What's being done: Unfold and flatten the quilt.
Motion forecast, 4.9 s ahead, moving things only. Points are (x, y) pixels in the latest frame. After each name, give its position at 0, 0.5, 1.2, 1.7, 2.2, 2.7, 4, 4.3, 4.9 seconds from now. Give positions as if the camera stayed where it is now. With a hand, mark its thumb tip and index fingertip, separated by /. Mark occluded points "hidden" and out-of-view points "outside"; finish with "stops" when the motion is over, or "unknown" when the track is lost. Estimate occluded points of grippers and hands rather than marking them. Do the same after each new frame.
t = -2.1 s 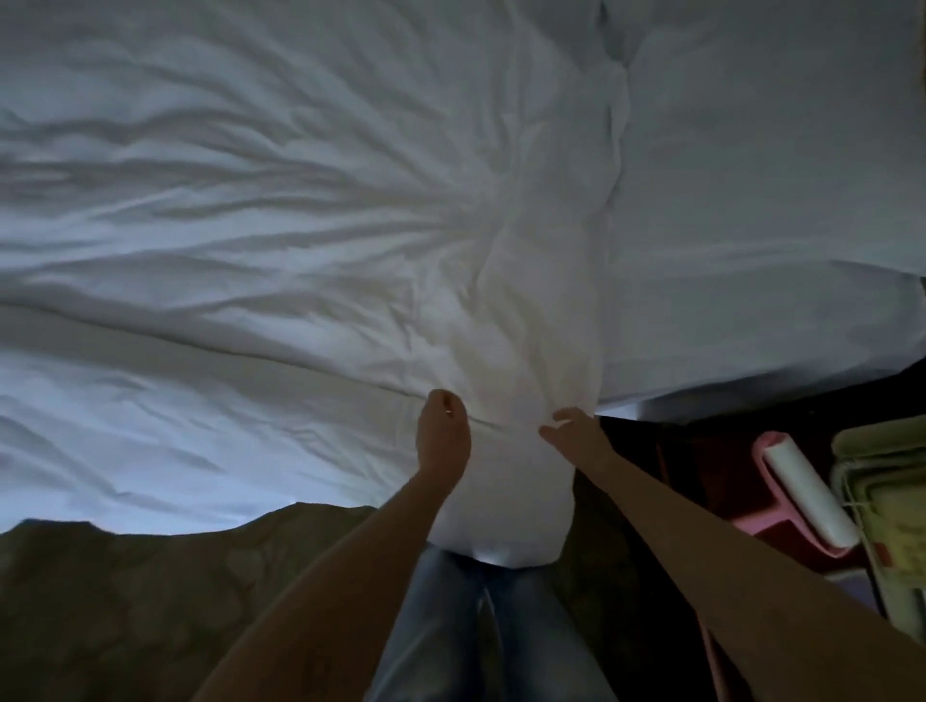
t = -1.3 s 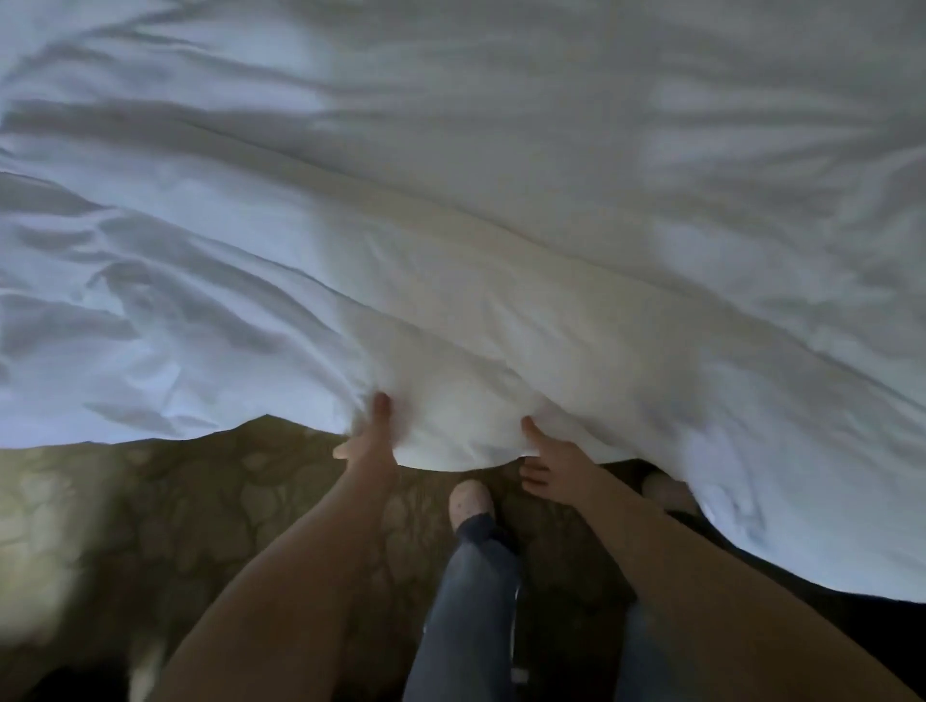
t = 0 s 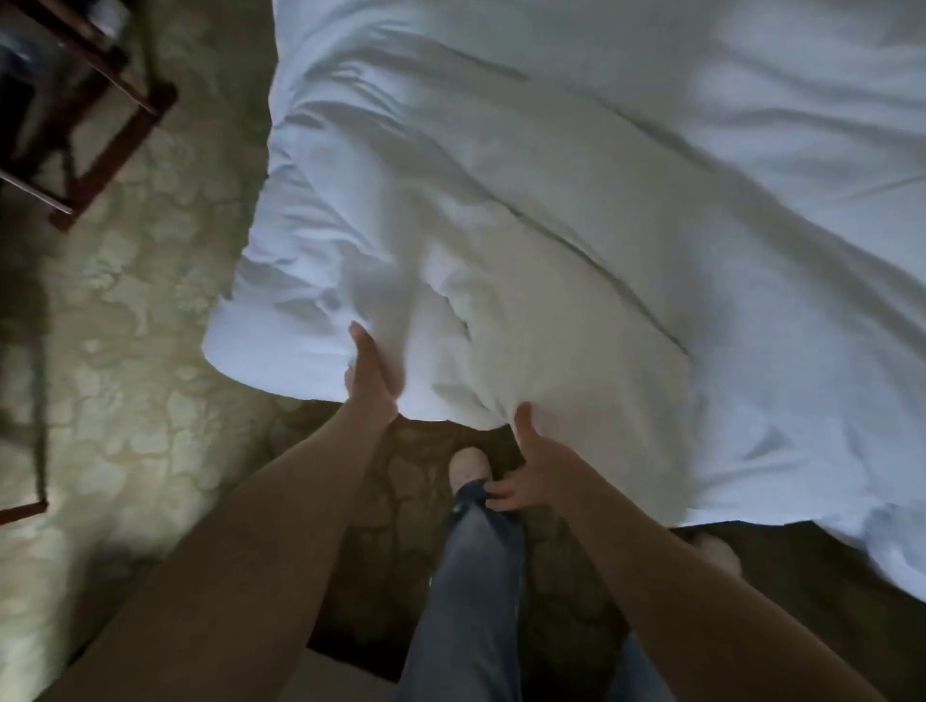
white quilt: (608, 203) (520, 236) (515, 208) (550, 213) (580, 202) (672, 196) (672, 196) outside outside
left hand: (360, 319)/(381, 352) (244, 389)/(254, 414) (338, 326)/(344, 341) (298, 365)/(259, 376) (447, 290)/(434, 268) (650, 352)/(641, 300) outside outside outside
right hand: (514, 380)/(518, 448) (390, 405)/(402, 417) (502, 346)/(490, 361) (473, 407)/(482, 434) (550, 332)/(584, 308) (727, 391)/(764, 359) outside outside outside

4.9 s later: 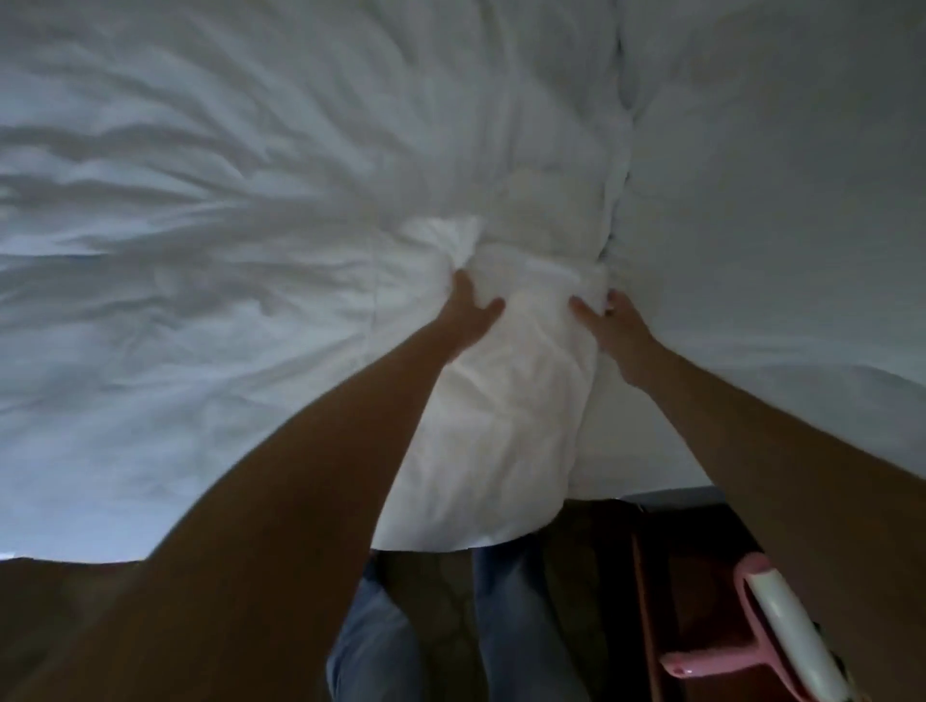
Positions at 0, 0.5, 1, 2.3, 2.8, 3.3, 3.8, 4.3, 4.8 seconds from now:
white quilt: (289, 232) (274, 268) (292, 185) (346, 64) (336, 187) (337, 264) (289, 201) (247, 264) (280, 233)
left hand: (503, 304)/(457, 275) (498, 287)/(493, 284) (508, 284)/(493, 282) (510, 74)/(500, 70) (499, 274)/(479, 252) (479, 284)/(466, 304) (442, 97)/(443, 150) (476, 356)/(428, 315) (425, 211)/(421, 235)
right hand: (568, 300)/(583, 296) (569, 313)/(573, 322) (580, 302)/(591, 318) (551, 156)/(568, 164) (536, 269)/(589, 275) (555, 353)/(561, 354) (587, 212)/(582, 221) (556, 314)/(569, 319) (560, 214)/(567, 225)

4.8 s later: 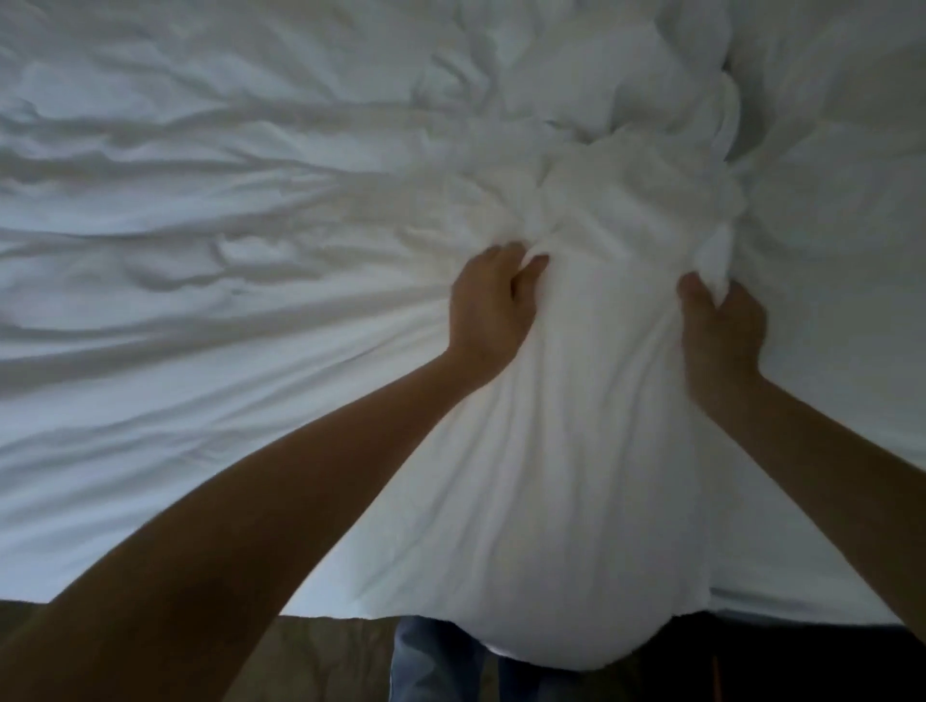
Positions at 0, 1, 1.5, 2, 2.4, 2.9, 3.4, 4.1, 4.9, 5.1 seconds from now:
white quilt: (347, 261) (365, 211) (399, 165) (384, 177) (380, 198) (351, 221) (309, 252) (124, 250) stops
left hand: (530, 251)/(516, 278) (497, 140)/(492, 165) (524, 126)/(507, 119) (549, 123)/(523, 115) (588, 179)/(587, 152) (399, 257)/(389, 231) (289, 342)/(287, 309) outside outside outside
right hand: (691, 267)/(689, 280) (589, 189)/(602, 143) (594, 166)/(618, 177) (605, 190)/(629, 164) (657, 198)/(685, 178) (627, 250)/(649, 234) (527, 336)/(541, 303) outside outside outside

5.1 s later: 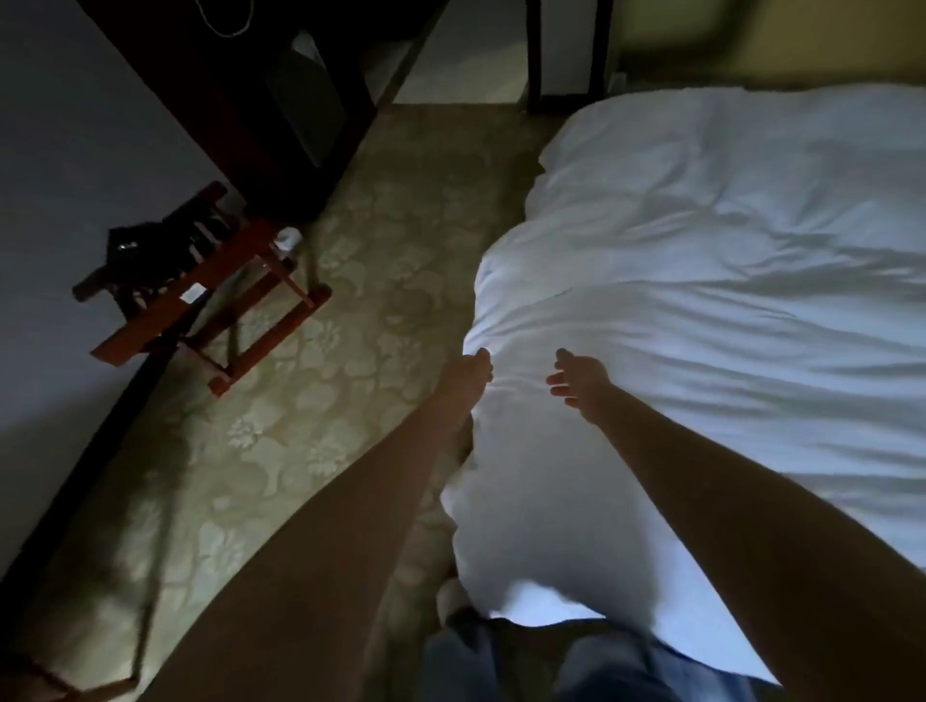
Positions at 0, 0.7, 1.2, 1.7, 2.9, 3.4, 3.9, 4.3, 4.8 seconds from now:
white quilt: (738, 318) (738, 318) (738, 318) (738, 318) (738, 318) (738, 318) (667, 147) (677, 92) (708, 76)
left hand: (486, 352)/(494, 373) (469, 239)/(474, 259) (523, 172)/(519, 185) (585, 190)/(563, 226) (590, 87)/(576, 97) (610, 111)/(608, 113) (615, 116)/(619, 114) (632, 58)/(628, 67) (616, 55)/(619, 67)
right hand: (557, 351)/(550, 370) (509, 286)/(501, 299) (541, 214)/(537, 234) (532, 197)/(515, 214) (563, 112)/(546, 131) (577, 114)/(566, 133) (582, 135)/(564, 162) (579, 92)/(562, 114) (596, 78)/(581, 100)

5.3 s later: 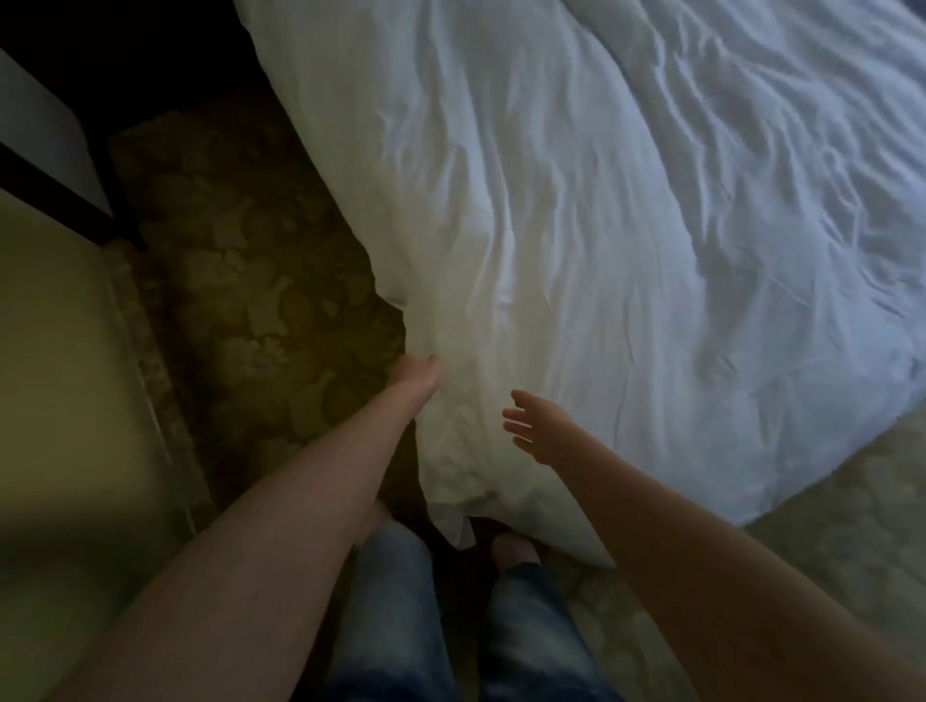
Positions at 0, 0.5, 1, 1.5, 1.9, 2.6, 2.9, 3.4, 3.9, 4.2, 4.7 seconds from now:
white quilt: (608, 217) (608, 217) (608, 217) (476, 70) (450, 22) (433, 21) outside outside outside outside outside
left hand: (436, 357)/(432, 373) (309, 228)/(310, 249) (387, 120)/(373, 151) (346, 130)/(341, 146) (330, 63)/(317, 88) (317, 40)/(311, 60) outside outside outside outside outside
right hand: (509, 395)/(504, 404) (374, 288)/(374, 309) (424, 178)/(407, 220) (401, 243)/(395, 264) (359, 110)/(350, 139) (358, 109)/(347, 149) (311, 30)/(300, 55) (270, 36)/(266, 59) outside outside outside/(320, 15)

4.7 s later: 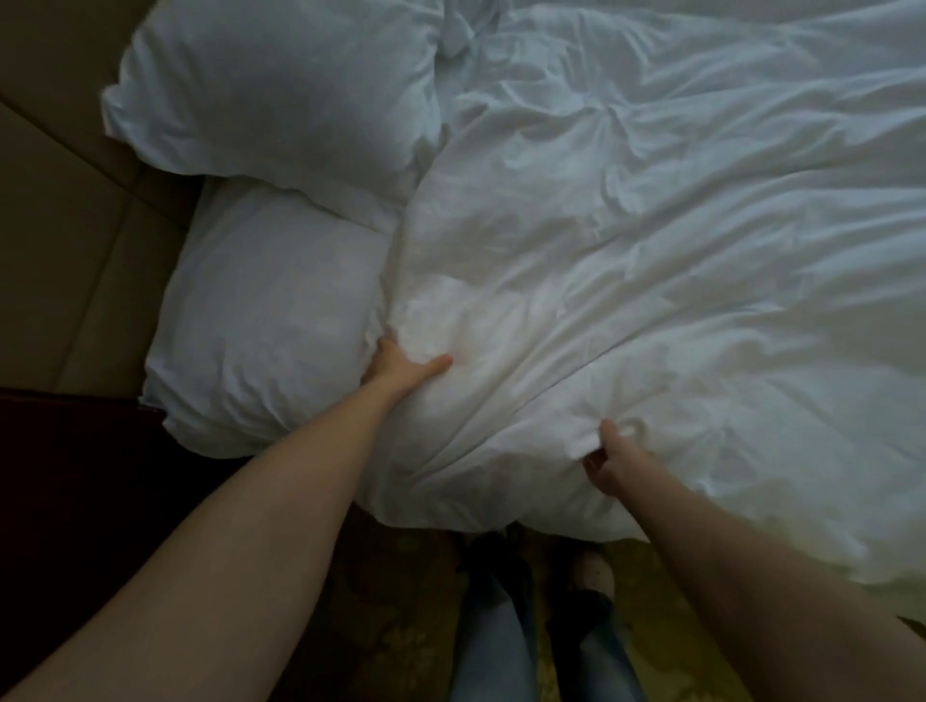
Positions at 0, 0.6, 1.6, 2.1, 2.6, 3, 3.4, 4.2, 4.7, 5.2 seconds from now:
white quilt: (666, 261) (740, 261) (794, 267) (796, 303) (836, 326) (887, 323) outside outside outside outside
left hand: (449, 358)/(386, 342) (435, 487)/(406, 494) (409, 173)/(350, 189) (580, 412)/(549, 462) (571, 459)/(560, 453) (702, 501)/(649, 496) (724, 511)/(681, 535) outside outside outside
right hand: (598, 412)/(598, 428) (663, 587)/(668, 597) (781, 492)/(763, 507) (881, 511)/(814, 529) outside/(908, 548) outside outside outside outside outside

